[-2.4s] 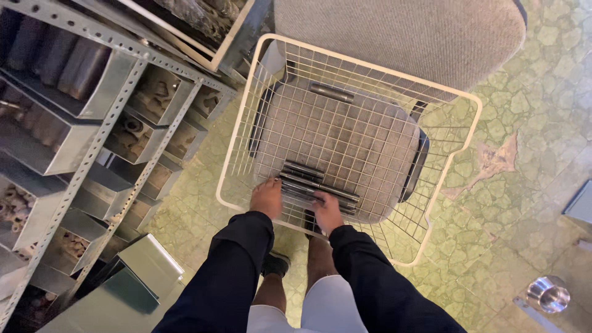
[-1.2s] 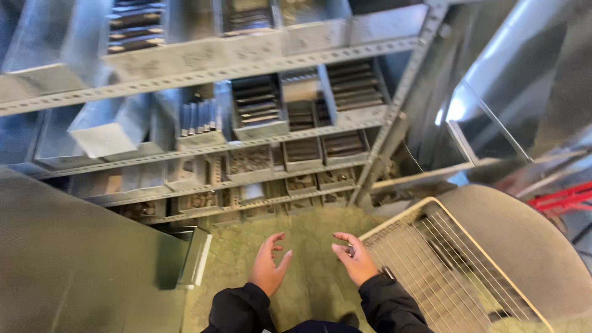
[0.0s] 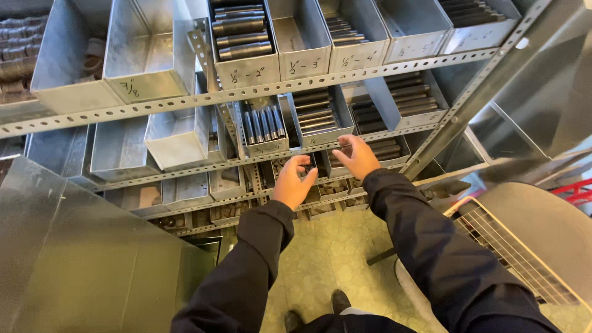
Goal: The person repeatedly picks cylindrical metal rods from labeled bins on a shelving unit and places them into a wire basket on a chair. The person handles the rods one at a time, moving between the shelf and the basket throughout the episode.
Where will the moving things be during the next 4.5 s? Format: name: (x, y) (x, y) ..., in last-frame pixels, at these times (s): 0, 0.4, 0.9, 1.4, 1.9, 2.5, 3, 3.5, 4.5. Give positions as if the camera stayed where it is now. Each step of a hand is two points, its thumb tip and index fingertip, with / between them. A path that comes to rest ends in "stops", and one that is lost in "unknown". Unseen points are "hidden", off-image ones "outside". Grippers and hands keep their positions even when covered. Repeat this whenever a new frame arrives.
dark threaded metal rod: hidden hidden hidden (305, 103) (315, 109) (350, 162) (360, 229) (403, 283) (464, 308)
left hand: (315, 169)/(308, 160) (320, 146)/(315, 137) (307, 132)/(312, 125) (304, 134)/(312, 128) (305, 138)/(310, 129) (337, 169)/(317, 160) (338, 236)/(334, 221) (373, 266)/(377, 258) (447, 292)/(442, 284)
right hand: (333, 154)/(339, 142) (332, 136)/(335, 125) (326, 118)/(323, 109) (325, 106)/(323, 104) (327, 104)/(328, 103) (367, 171)/(367, 159) (390, 234)/(384, 215) (433, 306)/(432, 286) (483, 332)/(485, 326)

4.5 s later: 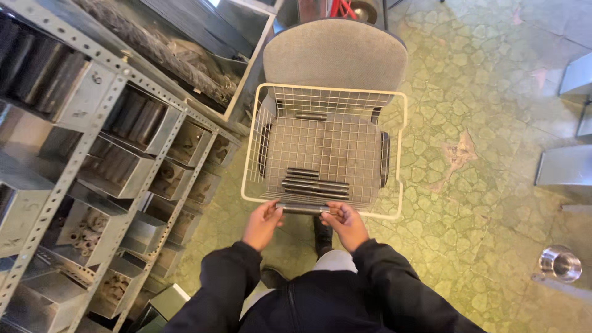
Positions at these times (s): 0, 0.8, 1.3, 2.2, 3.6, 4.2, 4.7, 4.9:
dark threaded metal rod: (302, 208) (301, 184) (301, 181) (300, 174) stops
left hand: (281, 210)/(280, 202) (293, 187)/(284, 179) (292, 182)/(286, 177) (248, 201)/(241, 191) outside outside outside outside
right hand: (323, 215)/(326, 203) (314, 189)/(319, 179) (316, 186)/(317, 178) (309, 174)/(308, 161) (49, 306)/(43, 277) outside outside outside

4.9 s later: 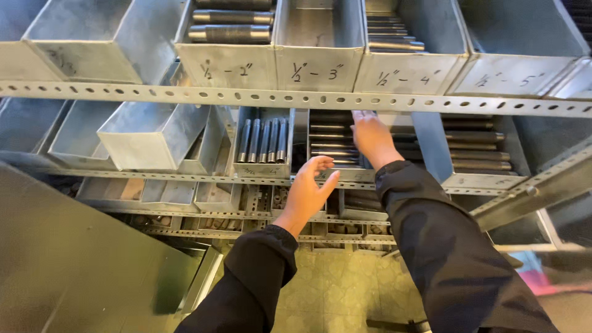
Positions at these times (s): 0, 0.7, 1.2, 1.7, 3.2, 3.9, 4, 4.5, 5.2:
dark threaded metal rod: (335, 117) (337, 107) (353, 155) (321, 281) outside outside outside outside outside
left hand: (338, 174)/(333, 162) (327, 186)/(323, 175) (324, 207)/(311, 189) (278, 301)/(282, 264) outside outside outside outside outside
right hand: (352, 128)/(357, 114) (346, 111)/(352, 110) (377, 166)/(378, 151) (359, 304)/(355, 269) outside outside outside outside outside

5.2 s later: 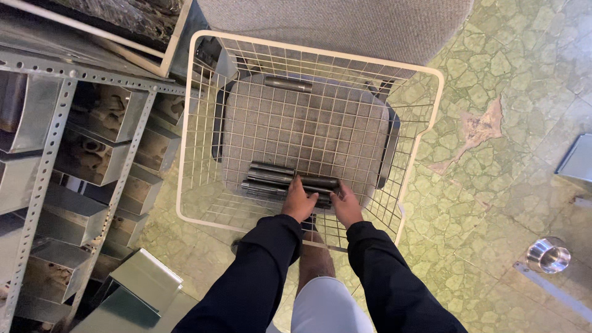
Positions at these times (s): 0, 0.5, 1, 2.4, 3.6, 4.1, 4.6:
left hand: (314, 193)/(297, 178) (302, 218)/(296, 203) (173, 259)/(221, 228) outside outside outside outside
right hand: (331, 189)/(338, 177) (322, 193)/(326, 176) (344, 175)/(317, 174) outside outside outside outside

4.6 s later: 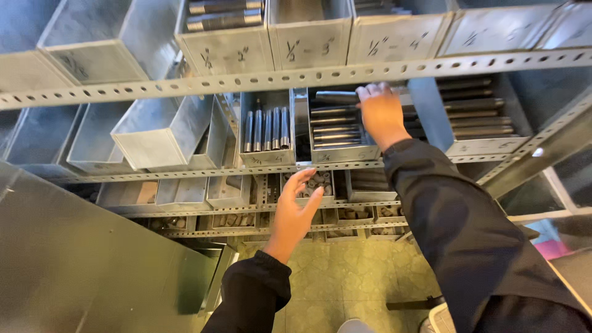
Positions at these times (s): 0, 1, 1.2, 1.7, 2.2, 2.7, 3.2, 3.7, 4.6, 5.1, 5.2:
dark threaded metal rod: (342, 96) (333, 313) outside outside outside outside outside outside outside hidden hidden
left hand: (319, 192)/(312, 173) (286, 312)/(296, 280) outside outside outside outside outside outside outside outside outside
right hand: (359, 107)/(362, 95) outside/(379, 292) outside outside outside outside outside outside outside outside outside

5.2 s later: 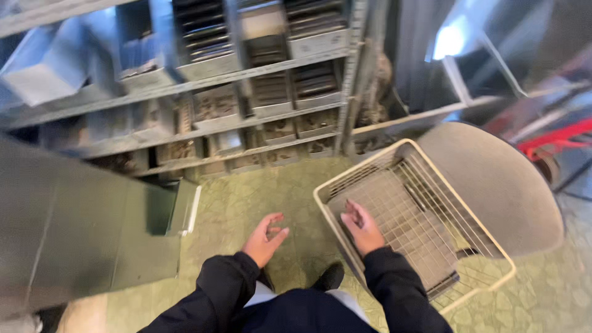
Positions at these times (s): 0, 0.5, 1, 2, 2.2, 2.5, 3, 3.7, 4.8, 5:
dark threaded metal rod: hidden hidden hidden hidden hidden hidden (212, 23) (208, 31) (169, 147) (171, 156)
left hand: (286, 230)/(282, 216) (219, 204)/(216, 189) (160, 168)/(164, 155) (181, 73)/(176, 61) (189, 61)/(186, 50) (201, 47)/(199, 39) (198, 35)/(200, 33) (190, 28)/(194, 30) (146, 160)/(146, 145) (133, 163)/(145, 151)
right hand: (344, 216)/(349, 201) (252, 185)/(259, 167) (199, 149)/(213, 132) (207, 66)/(204, 53) (204, 68)/(209, 57) (202, 88)/(210, 58) (201, 94)/(205, 58) (200, 95)/(205, 60) (193, 146)/(200, 134) (197, 157)/(204, 149)

